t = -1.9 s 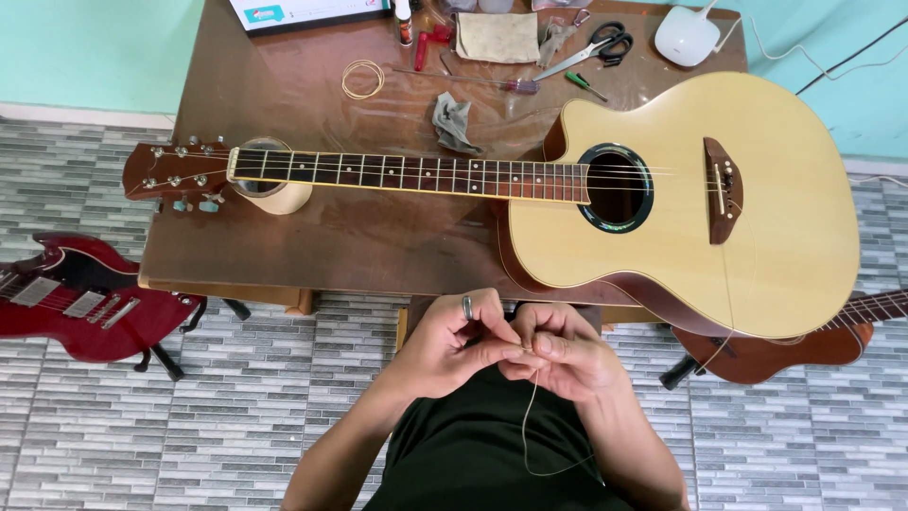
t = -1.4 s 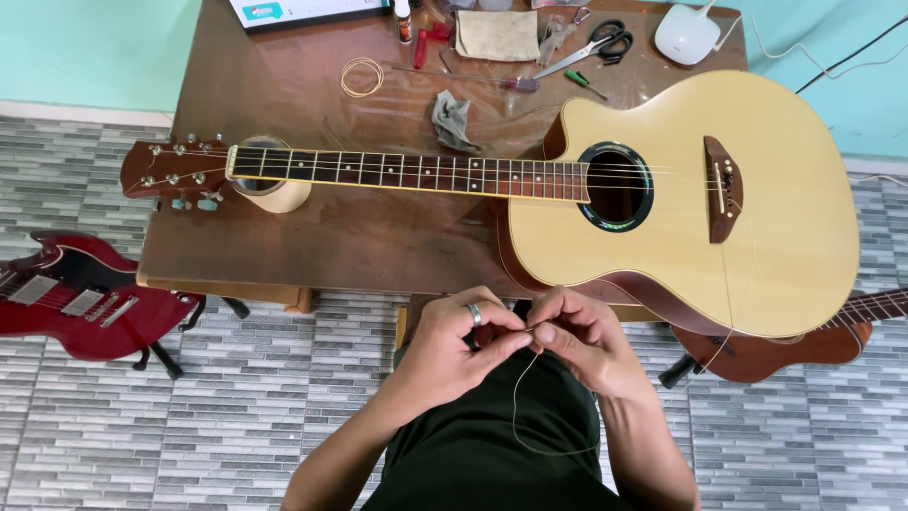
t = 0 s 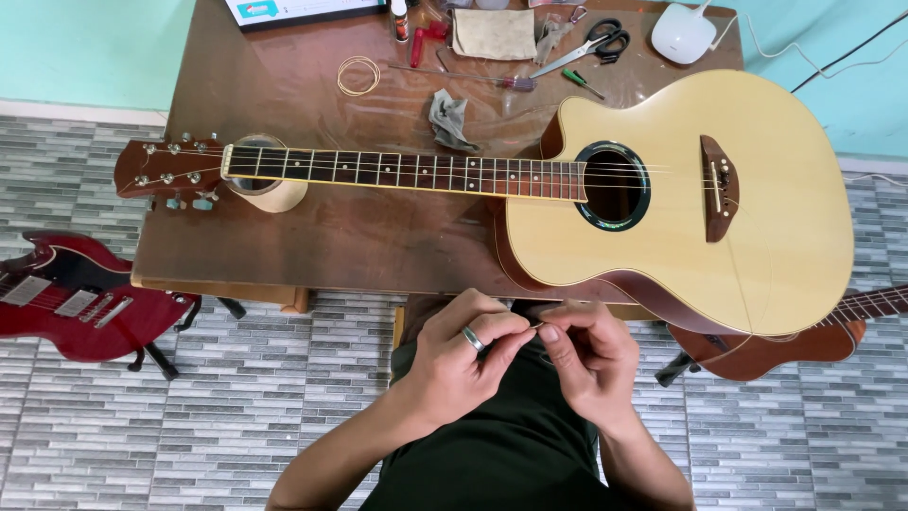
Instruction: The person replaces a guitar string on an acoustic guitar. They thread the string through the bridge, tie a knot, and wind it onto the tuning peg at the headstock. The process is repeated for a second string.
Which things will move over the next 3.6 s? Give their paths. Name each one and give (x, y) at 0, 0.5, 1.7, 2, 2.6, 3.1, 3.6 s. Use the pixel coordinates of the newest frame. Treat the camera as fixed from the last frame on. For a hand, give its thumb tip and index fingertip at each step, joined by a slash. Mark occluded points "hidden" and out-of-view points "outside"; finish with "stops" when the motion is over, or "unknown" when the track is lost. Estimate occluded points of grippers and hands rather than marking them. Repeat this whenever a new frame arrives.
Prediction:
bronze guitar string: (538, 326) (529, 329) (520, 343) (528, 334) (523, 355) (526, 325) (509, 364)
left hand: (527, 329)/(522, 326) (518, 328)/(517, 320) (504, 340)/(498, 340) (519, 334)/(511, 329) (516, 352)/(512, 346) (517, 331)/(518, 320) (498, 359)/(500, 363)
right hand: (547, 329)/(548, 325) (539, 341)/(542, 335) (535, 360)/(529, 345) (541, 347)/(545, 340) (532, 371)/(530, 375) (538, 333)/(536, 331) (516, 369)/(507, 370)

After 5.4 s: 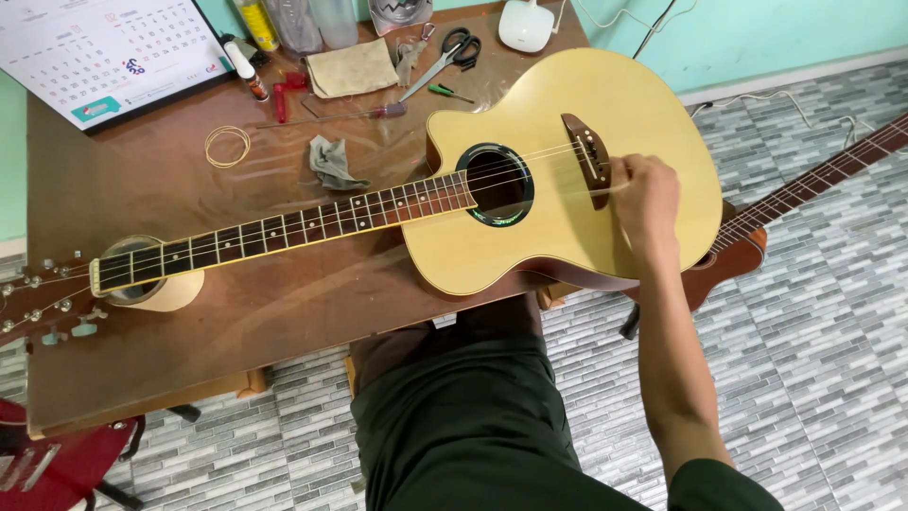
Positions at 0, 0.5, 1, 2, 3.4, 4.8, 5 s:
bronze guitar string: (475, 194) (368, 280) (331, 275) (323, 296) (399, 315) (408, 346) (412, 347)
right hand: (619, 159)/(616, 161) (600, 158)/(597, 154) (622, 149)/(624, 151) (622, 151)/(621, 151) (452, 331)/(434, 336) (418, 332)/(407, 325) (422, 344)/(418, 349)

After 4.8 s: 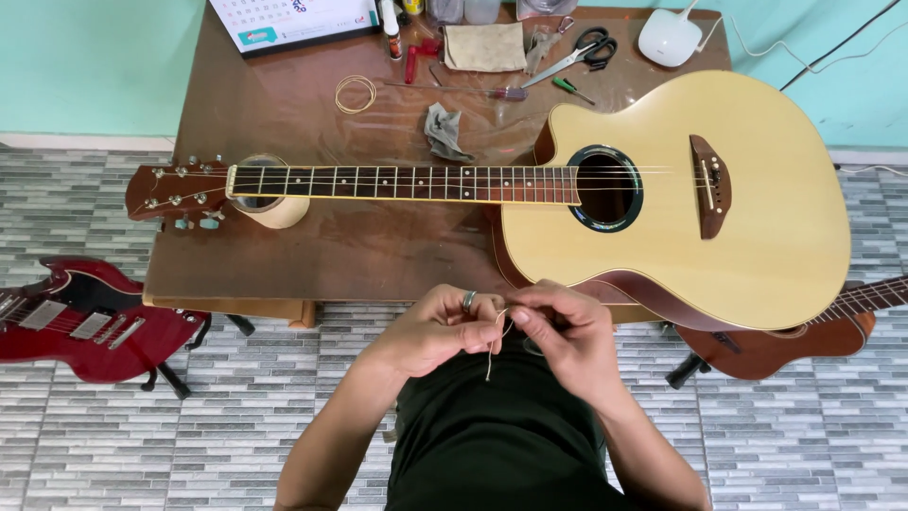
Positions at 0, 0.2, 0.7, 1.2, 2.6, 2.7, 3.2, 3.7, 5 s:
bronze guitar string: (502, 315) (506, 317) (511, 284) (512, 304) (498, 310) (497, 312) (494, 303) (496, 301) (493, 295)
left hand: (502, 329)/(486, 347) (499, 337)/(497, 345) (504, 304)/(503, 291) (501, 307)/(512, 282) (503, 329)/(495, 323) (499, 333)/(498, 325) (482, 309)/(489, 304) (478, 312)/(473, 312) (478, 305)/(490, 291)
right hand: (514, 304)/(505, 295) (514, 317)/(508, 321) (526, 290)/(524, 285) (523, 299)/(521, 299) (500, 313)/(502, 316) (500, 313)/(501, 314) (497, 306)/(496, 304) (509, 304)/(509, 304) (502, 303)/(498, 293)

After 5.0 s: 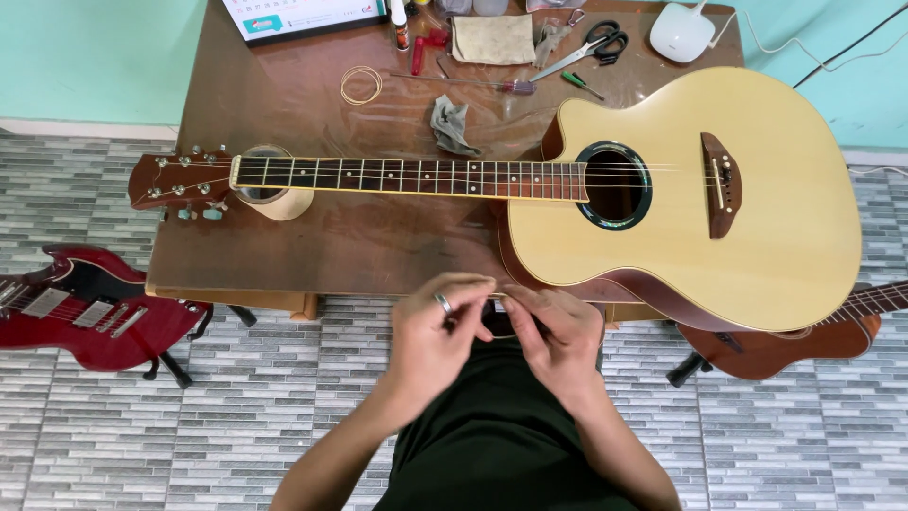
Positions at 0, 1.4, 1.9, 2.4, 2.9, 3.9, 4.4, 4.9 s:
bronze guitar string: (499, 295) (507, 350) (499, 307) (505, 306) (507, 305) (504, 323) (501, 369) (508, 315)
left hand: (484, 304)/(497, 291) (499, 359)/(508, 347) (487, 297)/(489, 311) (501, 312)/(513, 334) (501, 308)/(498, 300) (496, 329)/(499, 329) (496, 372)/(507, 365) (491, 332)/(504, 317)
right hand: (509, 303)/(505, 293) (510, 345)/(506, 343) (509, 303)/(509, 318) (515, 303)/(517, 320) (510, 314)/(510, 311) (511, 325)/(510, 330) (506, 379)/(500, 375) (509, 325)/(512, 335)

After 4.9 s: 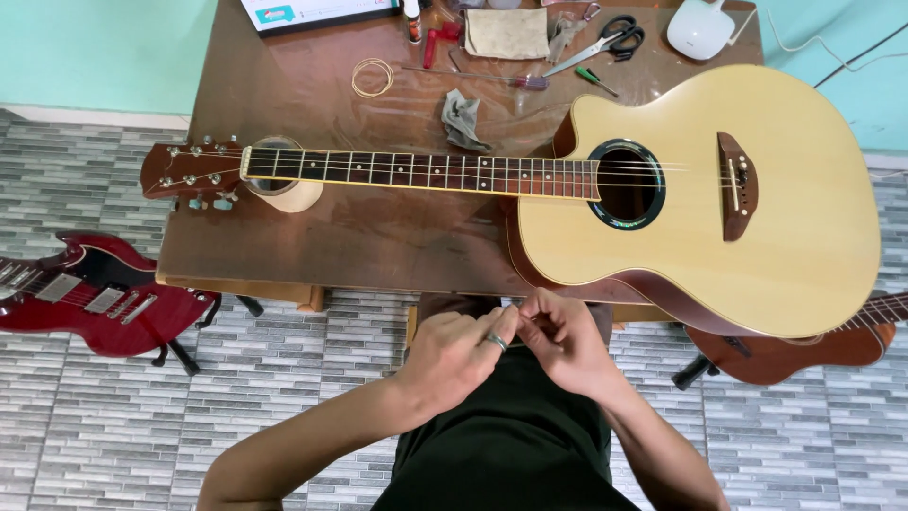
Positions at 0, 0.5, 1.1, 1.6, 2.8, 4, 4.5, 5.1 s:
bronze guitar string: (515, 312) (538, 372) (525, 343) (529, 301) (509, 290) (489, 272) (512, 284) (490, 314)
left hand: (498, 328)/(511, 314) (507, 299)/(534, 284) (522, 334)/(523, 353) (509, 304)/(518, 326) (460, 267)/(461, 296) (446, 257)/(451, 286) (473, 274)/(469, 305) (458, 302)/(447, 333)
right hand: (516, 322)/(519, 332) (536, 300)/(530, 312) (531, 324)/(523, 328) (521, 346)/(522, 332) (541, 282)/(531, 274) (547, 296)/(538, 275) (545, 283)/(529, 260) (522, 326)/(502, 312)

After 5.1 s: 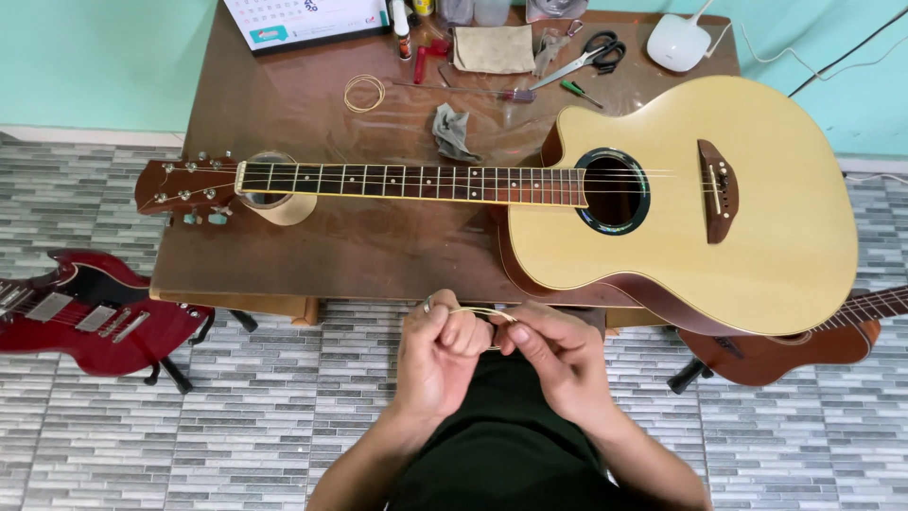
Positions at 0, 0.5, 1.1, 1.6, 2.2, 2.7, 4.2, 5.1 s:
bronze guitar string: (484, 319) (512, 321) (515, 314) (519, 327) (524, 342) (513, 292) (522, 323) (526, 320)
left hand: (453, 308)/(443, 340) (505, 321)/(518, 303) (497, 315)/(503, 298) (505, 318)/(520, 317) (501, 332)/(512, 331) (494, 293)/(495, 287) (503, 304)/(505, 299) (504, 313)/(509, 310)
right hand: (516, 330)/(496, 317) (521, 319)/(510, 319) (538, 308)/(519, 301) (536, 301)/(516, 304) (544, 292)/(530, 287) (544, 279)/(521, 275) (536, 315)/(518, 306) (540, 298)/(544, 289)

